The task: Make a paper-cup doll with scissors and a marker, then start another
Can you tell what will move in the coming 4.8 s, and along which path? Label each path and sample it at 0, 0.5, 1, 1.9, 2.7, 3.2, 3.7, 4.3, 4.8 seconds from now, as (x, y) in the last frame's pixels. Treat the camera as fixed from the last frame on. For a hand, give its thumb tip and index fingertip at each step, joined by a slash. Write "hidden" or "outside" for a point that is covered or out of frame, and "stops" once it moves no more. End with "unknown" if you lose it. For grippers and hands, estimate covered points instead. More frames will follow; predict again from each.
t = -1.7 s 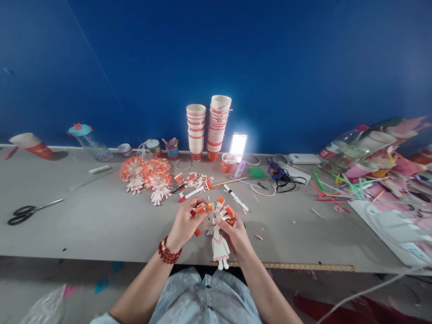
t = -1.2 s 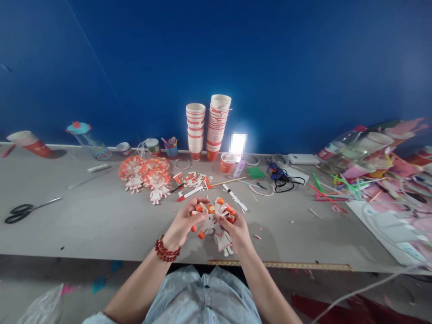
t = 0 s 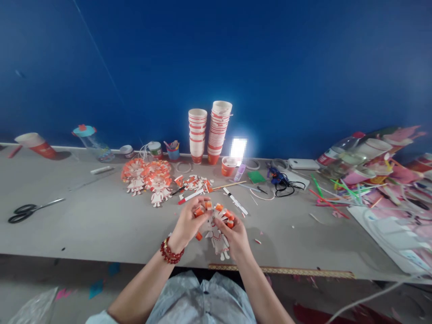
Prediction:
paper-cup doll with orange curled hair: (215, 228) (217, 226) (213, 218) (210, 219) (191, 213) (197, 209) stops
black-handled scissors: hidden hidden hidden hidden (226, 222) (231, 225) (237, 224) stops
white marker with black cap: (236, 202) (236, 202) (236, 202) (236, 202) (236, 202) (236, 202) (236, 201) (218, 231) (172, 199)
left hand: (212, 210)/(210, 199) (207, 216)/(203, 200) (200, 216)/(203, 208) (205, 227)/(204, 239) (194, 220)/(192, 222) (183, 230)/(183, 231) (201, 230)/(206, 218) (204, 229)/(208, 226) (163, 205)/(164, 200)
right hand: (216, 219)/(218, 213) (219, 214)/(220, 211) (220, 214)/(223, 210) (219, 216)/(223, 213) (221, 226)/(220, 218) (231, 230)/(225, 223) (243, 208)/(241, 208) (225, 234)/(221, 235) (244, 231)/(245, 228)

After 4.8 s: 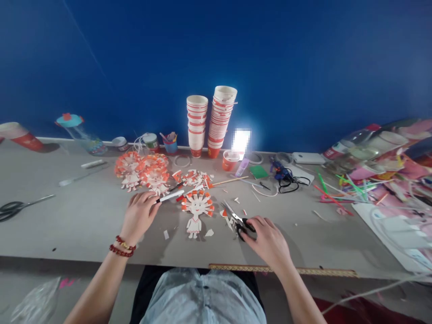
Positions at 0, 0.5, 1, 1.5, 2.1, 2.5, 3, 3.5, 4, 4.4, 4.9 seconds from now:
paper-cup doll with orange curled hair: (196, 212) (195, 219) (194, 219) (195, 218) (195, 221) (195, 219) (201, 218) (199, 215) (202, 210) (212, 202) (196, 209)
black-handled scissors: (240, 222) (248, 233) (239, 232) (236, 229) (236, 230) (235, 229) (255, 227) (245, 210) (267, 235) (267, 235) (246, 209)
left hand: (160, 203)/(161, 197) (211, 203)/(212, 205) (214, 207)/(212, 209) (213, 206)/(212, 207) (213, 208)/(213, 209) (215, 209)/(214, 209) (212, 202)/(214, 197) (189, 206)/(184, 198) (190, 204)/(194, 196) (209, 214)/(207, 197) (201, 209)/(207, 222)
right hand: (245, 230)/(246, 227) (249, 236)/(253, 236) (236, 235)/(243, 240) (234, 229)/(238, 237) (233, 229)/(236, 237) (230, 229)/(239, 236) (251, 229)/(256, 232) (250, 212)/(252, 214) (210, 206)/(209, 188) (222, 202)/(221, 181) (253, 212)/(251, 209)

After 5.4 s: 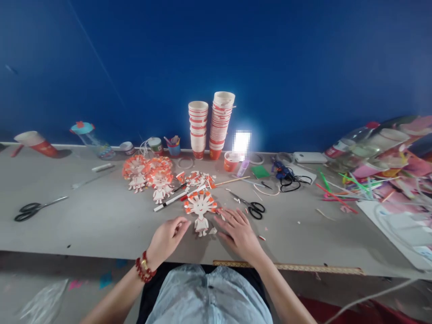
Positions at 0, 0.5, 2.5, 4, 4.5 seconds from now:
white marker with red ends: (194, 192) (194, 192) (227, 249) (213, 230) (219, 218)
printed paper-cup offcut: (223, 216) (236, 216) stops
left hand: (190, 223)/(189, 228) (177, 225)/(183, 222) (209, 260)/(208, 275) (179, 219)/(186, 211) (176, 216)/(176, 221)
right hand: (222, 231)/(214, 218) (222, 235)/(211, 231) (217, 243)/(215, 253) (205, 228)/(207, 220) (219, 220)/(212, 212)

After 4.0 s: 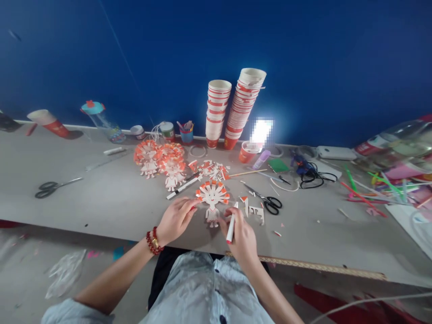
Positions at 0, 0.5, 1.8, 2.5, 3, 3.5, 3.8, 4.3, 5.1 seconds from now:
paper-cup doll with orange curled hair: (213, 202) (215, 197) hidden (227, 218) stops
white marker with red ends: (232, 224) (240, 213) (295, 250) (282, 257) (280, 254) (280, 253) (280, 253) (285, 256) (288, 261)
left hand: (194, 210)/(202, 202) (192, 206)/(192, 212) unknown
right hand: (221, 221)/(222, 213) (236, 214)/(230, 206) (277, 229)/(272, 215) (261, 236)/(257, 238) (259, 235)/(254, 236) (260, 234)/(255, 236) (260, 234)/(255, 236) (263, 236)/(258, 238) (264, 238)/(260, 240)

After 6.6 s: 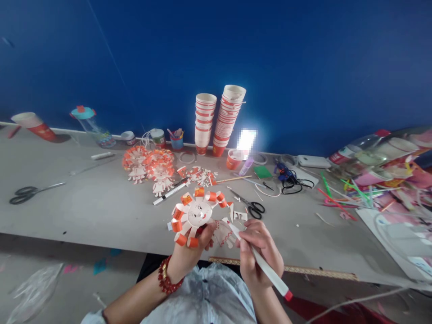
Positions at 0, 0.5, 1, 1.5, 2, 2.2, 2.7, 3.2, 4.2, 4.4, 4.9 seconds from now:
paper-cup doll with orange curled hair: (203, 220) (199, 217) (195, 217) (194, 216) (193, 216) (199, 211) (203, 217) stops
white marker with red ends: (260, 260) (252, 257) (248, 256) (250, 256) (254, 254) (254, 226) (247, 230) (247, 232) (244, 231) (246, 232) (247, 234)
left hand: (213, 224)/(212, 237) (212, 222)/(213, 234) (204, 221)/(211, 225) (198, 224)/(209, 221) (204, 223)/(207, 224) (205, 217)/(207, 222) (207, 220)/(209, 224) (208, 219)/(209, 223) (209, 221)/(208, 230) stops
right hand: (243, 238)/(239, 237) (239, 236)/(234, 235) (234, 233)/(229, 234) (238, 235)/(233, 236) (241, 232)/(239, 231) (244, 223)/(241, 223) (237, 225)/(235, 231) (238, 227)/(237, 233) stops

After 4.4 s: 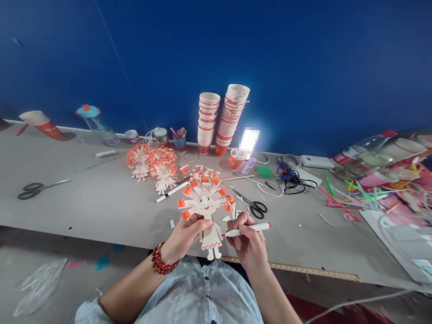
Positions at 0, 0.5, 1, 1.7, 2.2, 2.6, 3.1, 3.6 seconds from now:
white marker with red ends: (248, 229) (249, 232) (249, 231) (252, 235) (261, 240) (252, 253) (241, 245) (239, 239)
left hand: (211, 219)/(210, 228) (213, 219)/(211, 227) (212, 219)/(211, 228) (213, 219)/(212, 228) (211, 220)/(211, 225) (209, 218)/(209, 230) (206, 217)/(204, 233) (172, 221)/(204, 226)
right hand: (239, 223)/(239, 231) (239, 225)/(239, 232) (240, 227)/(240, 233) (241, 230)/(241, 235) (250, 233)/(246, 238) (235, 237)/(230, 227) (224, 234)/(229, 222) (225, 231)/(227, 220)

